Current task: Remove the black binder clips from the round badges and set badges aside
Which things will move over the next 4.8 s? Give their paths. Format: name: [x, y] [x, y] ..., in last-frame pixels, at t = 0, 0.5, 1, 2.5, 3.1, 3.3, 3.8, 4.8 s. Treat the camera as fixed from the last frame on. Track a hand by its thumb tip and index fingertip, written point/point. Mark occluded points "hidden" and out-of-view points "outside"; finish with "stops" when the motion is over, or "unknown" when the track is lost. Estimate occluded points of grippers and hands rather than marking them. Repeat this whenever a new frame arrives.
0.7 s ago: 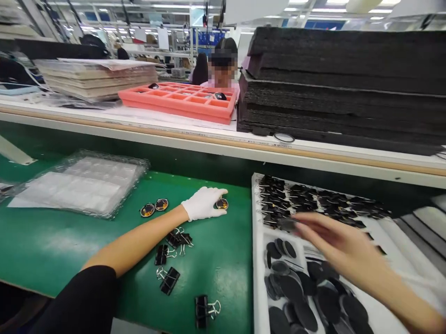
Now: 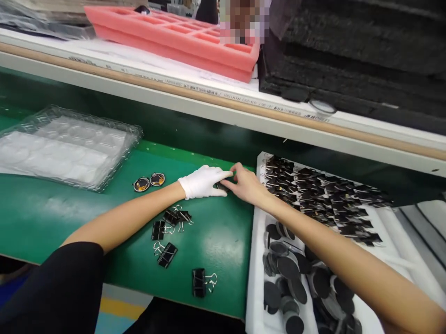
round black and orange badge: [219, 179] [218, 177] [224, 167] [221, 182] [223, 182] [224, 183] [226, 183] [221, 174]
dark round pad: hidden [218, 176] [225, 166] [221, 180] [223, 181] [224, 182] [226, 182] [221, 174]
black binder clip: [200, 282] [210, 234] hidden [230, 184] [230, 185] [231, 182] [232, 177] [212, 171]
black binder clip: [184, 216] [184, 216] [184, 216] [184, 216] [184, 216] [196, 214] [236, 197] [230, 183]
left hand: [244, 192]/[249, 177] [239, 189]/[243, 178] [238, 180]/[236, 173] [239, 192]/[239, 181] [241, 193]/[251, 184] [240, 191]/[243, 181] [232, 184]/[245, 180] [235, 187]/[235, 173]
right hand: [242, 182]/[248, 176] [233, 258]/[225, 245] [246, 183]/[243, 181] [257, 158]/[252, 163] [203, 223]/[208, 212] [225, 217]/[219, 222] [266, 206]/[256, 206] [254, 191]/[247, 189]

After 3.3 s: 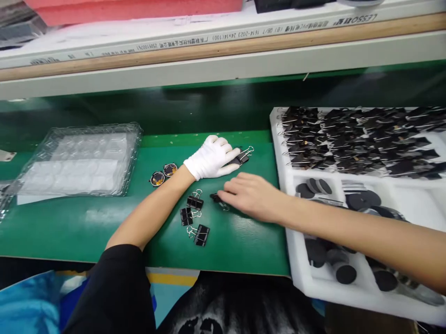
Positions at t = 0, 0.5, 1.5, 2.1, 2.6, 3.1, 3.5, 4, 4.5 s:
round black and orange badge: [236, 161] [237, 161] [230, 153] [233, 158] [240, 160] [237, 153] [230, 158] [230, 155] outside
dark round pad: [236, 160] [238, 160] [230, 152] [233, 157] [240, 159] [236, 152] [230, 157] [230, 155] outside
black binder clip: [242, 158] [242, 153] [220, 153] [224, 156] [234, 158] [230, 152] [223, 156] [221, 153] hidden
black binder clip: [217, 198] [252, 171] [242, 159] [243, 163] [248, 163] [246, 153] [237, 160] [236, 158] hidden
left hand: [254, 164]/[255, 153] [244, 159]/[257, 152] [248, 162]/[244, 148] [250, 162]/[245, 151] [255, 163]/[258, 151] [252, 141]/[249, 141] [241, 131]/[235, 156] [239, 132]/[236, 156] [247, 137]/[236, 161]
right hand: [246, 193]/[241, 199] [287, 172]/[275, 175] [269, 160]/[262, 160] [262, 126]/[260, 126] [274, 127]/[269, 124] [266, 122]/[259, 134] [256, 162]/[253, 158] [255, 163]/[252, 157] outside

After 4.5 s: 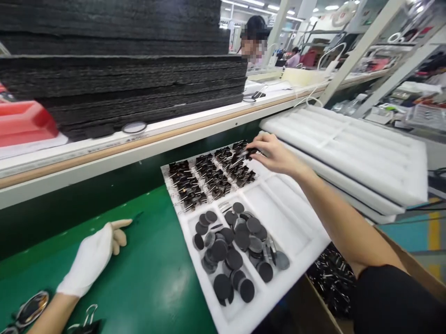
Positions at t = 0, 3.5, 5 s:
round black and orange badge: hidden outside [106, 271]
left hand: [134, 223]/[137, 249] [110, 311]/[107, 289] [152, 241]/[146, 214]

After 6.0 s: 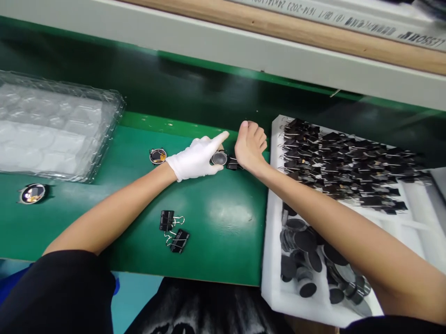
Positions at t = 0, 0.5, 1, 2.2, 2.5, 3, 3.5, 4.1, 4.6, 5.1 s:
round black and orange badge: [219, 160] [225, 159] hidden [225, 155] [223, 157] [221, 159] [226, 161] [225, 159] [226, 156] [381, 151]
dark round pad: [219, 159] [225, 159] hidden [225, 154] [223, 156] [221, 158] [226, 160] [225, 158] [226, 155] [381, 151]
black binder clip: [232, 163] [235, 161] [227, 152] [217, 149] [215, 152] [212, 155] [217, 156] [216, 155] [213, 151] hidden
black binder clip: [167, 220] [167, 220] [167, 220] [238, 163] [231, 165] [232, 165] [234, 165] [234, 162] [235, 159] hidden
left hand: [238, 165]/[246, 134] [243, 166]/[255, 133] [244, 171]/[256, 152] [229, 150]/[242, 131] [237, 165]/[239, 146] [233, 165]/[234, 151] [235, 166]/[238, 153] [236, 162]/[241, 148] [239, 139]/[226, 157] [239, 148]/[242, 148]
right hand: [264, 123]/[258, 127] [267, 126]/[261, 126] [216, 216]/[205, 214] [262, 166]/[255, 169] [262, 170]/[249, 171] [258, 133]/[255, 122] [252, 139]/[250, 130] [267, 125]/[255, 130] [250, 169]/[250, 165] [415, 171]/[398, 160]

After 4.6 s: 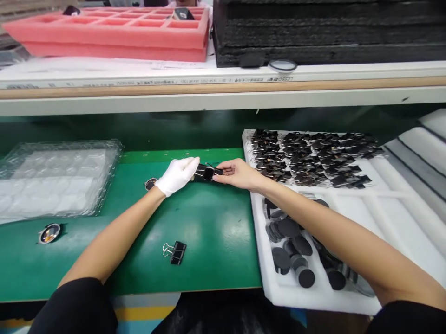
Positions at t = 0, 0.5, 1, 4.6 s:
round black and orange badge: [209, 173] [315, 144] [367, 141] hidden
dark round pad: [209, 173] [315, 144] [367, 141] hidden
left hand: [216, 158]/[210, 174] [218, 165]/[224, 164] [217, 164]/[223, 165] [182, 187]/[173, 168]
right hand: [229, 179]/[231, 176] [343, 153]/[330, 147] [400, 153]/[393, 147] [337, 218]/[341, 217]

